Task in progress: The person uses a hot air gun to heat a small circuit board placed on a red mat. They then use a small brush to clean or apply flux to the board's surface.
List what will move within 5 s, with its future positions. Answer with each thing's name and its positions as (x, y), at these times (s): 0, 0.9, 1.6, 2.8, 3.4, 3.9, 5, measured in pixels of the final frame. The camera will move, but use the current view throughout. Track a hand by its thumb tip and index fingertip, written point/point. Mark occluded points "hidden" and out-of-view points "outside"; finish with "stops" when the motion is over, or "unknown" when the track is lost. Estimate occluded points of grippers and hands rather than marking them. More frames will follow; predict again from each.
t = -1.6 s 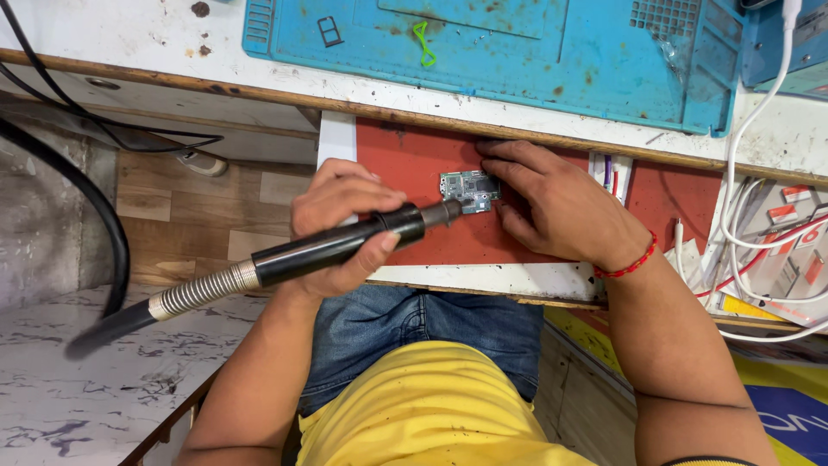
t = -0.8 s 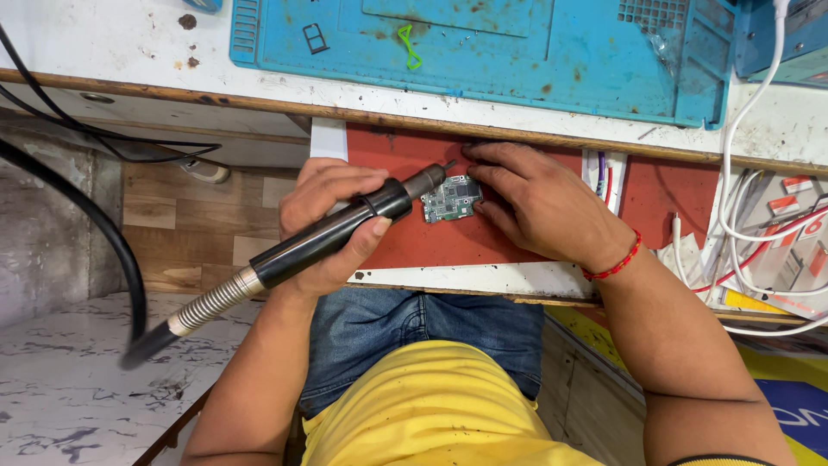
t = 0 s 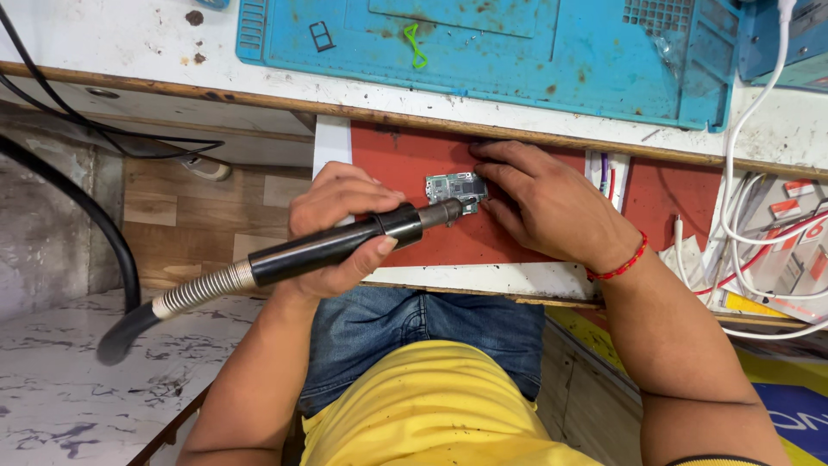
black hot air gun with hose: (331, 246) (322, 249) (325, 256) (336, 261) (308, 245) (324, 238) (298, 226)
small green circuit board: (455, 192) (460, 210) (460, 210) (460, 210) (448, 196) (453, 192) (458, 180)
left hand: (393, 246)/(389, 205) (383, 239)/(381, 204) (385, 234)/(379, 202) (399, 256)/(396, 216) (375, 232)/(374, 198) (387, 235)/(385, 196) (348, 203)/(345, 175)
right hand: (489, 208)/(478, 170) (411, 436)/(411, 439) (384, 428)/(389, 420) (491, 219)/(488, 171) (489, 202)/(487, 168) (487, 199)/(484, 164) (492, 191)/(495, 160)

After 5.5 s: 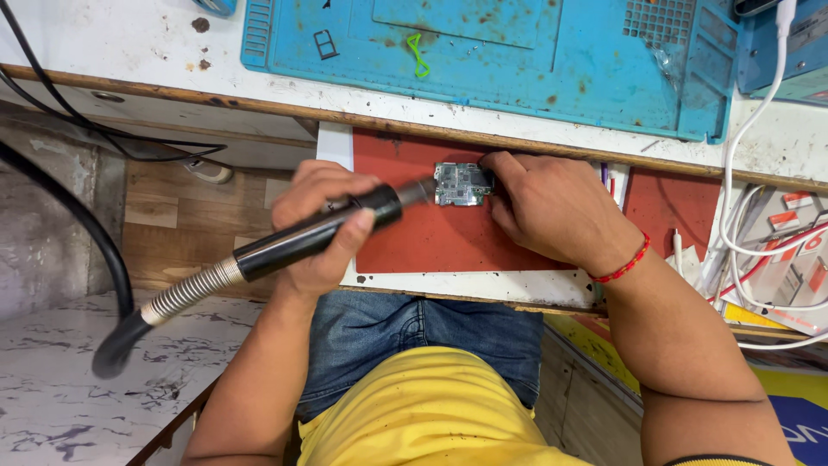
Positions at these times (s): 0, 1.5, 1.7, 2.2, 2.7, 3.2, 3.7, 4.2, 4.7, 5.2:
black hot air gun with hose: (317, 234) (309, 239) (312, 245) (316, 251) (346, 304) outside (28, 58) stops
small green circuit board: (463, 184) (461, 196) (459, 195) (454, 196) (449, 229) (443, 264) (449, 251) (487, 210) (478, 206) (475, 212)
purple and teal toothbrush: (604, 175) (604, 175) (604, 175) (604, 175) (604, 175) (604, 175) (604, 175) (604, 175) (604, 175) (633, 245)
left hand: (372, 213)/(368, 190) (365, 217)/(363, 191) (372, 231)/(373, 203) (381, 238)/(376, 206) (315, 301)/(332, 264) outside (80, 73)/(125, 60) (479, 243)/(464, 183) (465, 233)/(456, 187) (466, 241)/(450, 198)
right hand: (493, 199)/(488, 165) (487, 208)/(489, 172) (474, 218)/(472, 169) (460, 227)/(458, 176) (431, 265)/(416, 209) (449, 279)/(452, 221) (449, 290)/(452, 259) (630, 259)/(660, 233) (608, 266)/(633, 247) (615, 232)/(627, 228)

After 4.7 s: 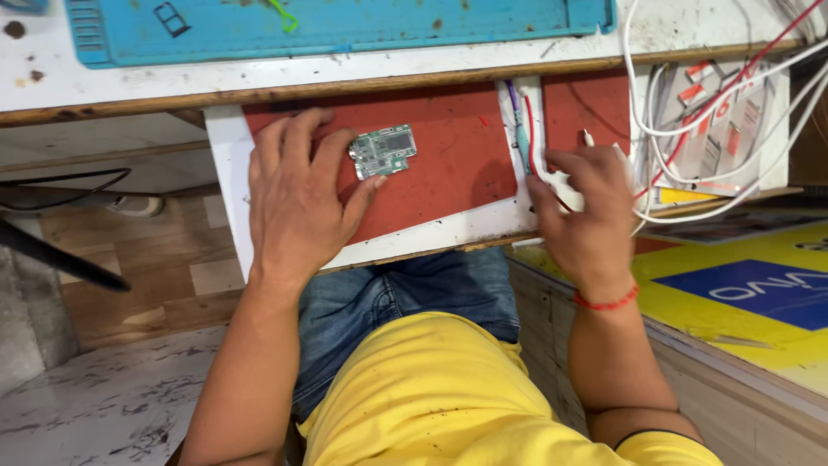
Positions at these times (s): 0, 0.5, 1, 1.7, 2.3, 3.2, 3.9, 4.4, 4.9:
small green circuit board: (383, 151) (382, 159) (380, 163) (375, 164) (374, 165) (386, 164) (384, 162) (387, 153) (350, 151)
purple and teal toothbrush: (523, 140) (541, 146) (501, 165) (463, 172) (438, 160) (428, 171) (415, 197) (417, 190) (418, 136)
left hand: (379, 184)/(353, 137) (382, 193)/(351, 150) (381, 195)/(351, 151) (379, 195)/(349, 153) (377, 195)/(347, 153) (383, 198)/(351, 166) (382, 198)/(355, 163) (383, 188)/(355, 155) (592, 348)/(566, 243)
right hand: (534, 182)/(552, 154) (536, 145)/(546, 138) (507, 170)/(494, 162) (472, 186)/(453, 177) (462, 207)/(420, 156) (458, 210)/(409, 173) (453, 208)/(412, 169) (459, 208)/(415, 168) (426, 169)/(403, 133)

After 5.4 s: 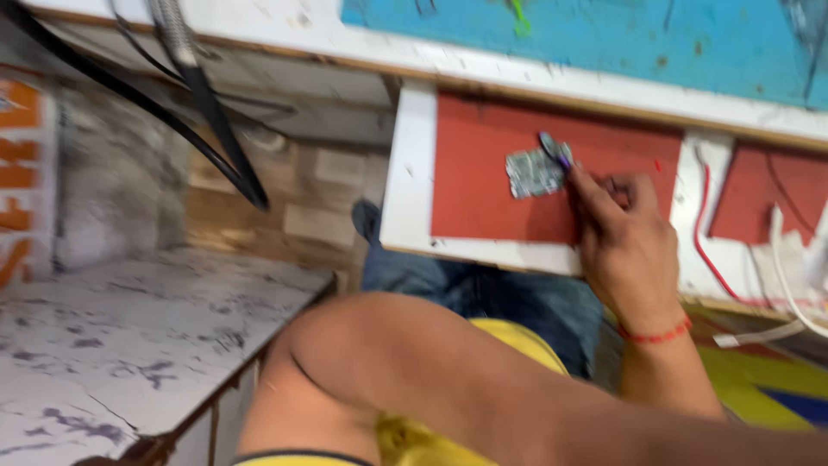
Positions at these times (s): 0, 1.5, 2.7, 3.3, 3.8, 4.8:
purple and teal toothbrush: (573, 176) (549, 209) (576, 184) (543, 208) (564, 198) (592, 173)
left hand: (783, 431)/(781, 309) (525, 204)/(513, 161) (519, 207)/(504, 169) (518, 206)/(505, 164) (523, 206)/(508, 149) (532, 200)/(523, 158)
right hand: (586, 211)/(577, 178) (593, 239)/(562, 190) (597, 230)/(570, 182) (584, 236)/(554, 192) (594, 237)/(562, 187) (612, 231)/(583, 180)

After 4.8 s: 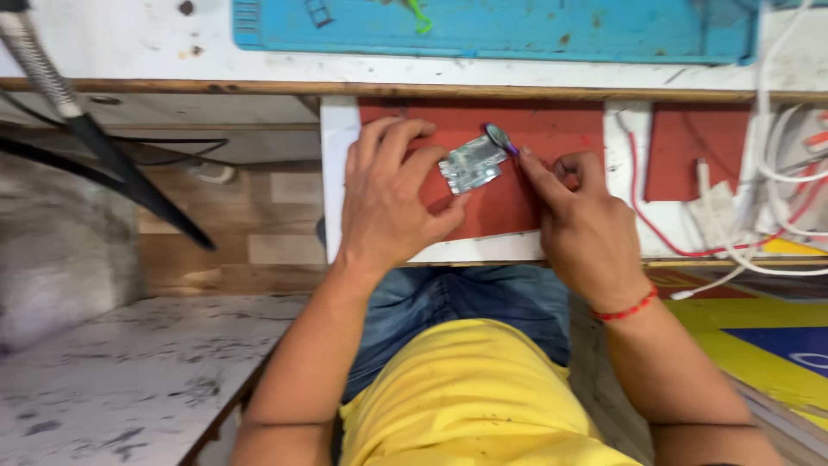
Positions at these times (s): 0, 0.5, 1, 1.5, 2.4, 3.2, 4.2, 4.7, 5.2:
purple and teal toothbrush: (521, 158) (506, 170) (494, 193) (486, 195) (507, 177) (489, 194) (523, 167) (501, 189) (495, 191)
right hand: (547, 215)/(513, 166) (531, 221)/(496, 179) (531, 225)/(495, 176) (531, 220)/(499, 173) (539, 212)/(505, 166) (542, 228)/(506, 183) (548, 223)/(514, 173) (533, 222)/(496, 176) (525, 226)/(497, 181)

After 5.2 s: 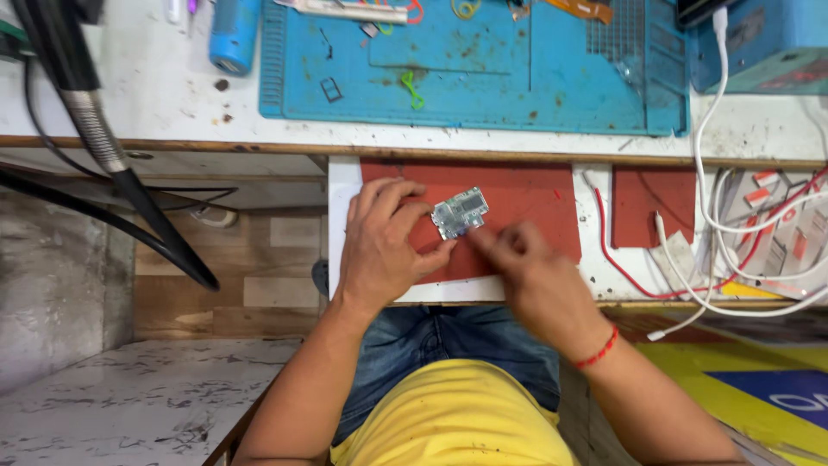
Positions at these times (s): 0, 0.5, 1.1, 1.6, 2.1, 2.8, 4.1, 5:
small green circuit board: (459, 212) (456, 263) (466, 228) (460, 231) (458, 229) (456, 229) stops
purple and teal toothbrush: (476, 233) (472, 270) (484, 244) (495, 222) (494, 219) (492, 217) (471, 247) (487, 223)
left hand: (443, 244)/(427, 212) (445, 294)/(425, 262) (454, 263)/(437, 225) (451, 261)/(433, 231) (449, 260)/(432, 227) (446, 260)/(428, 226) stops
right hand: (505, 263)/(477, 225) (521, 300)/(480, 253) (517, 272)/(483, 235) (514, 268)/(485, 231) (516, 263)/(485, 223) (512, 265)/(480, 227) (508, 268)/(475, 231) (511, 273)/(478, 233)

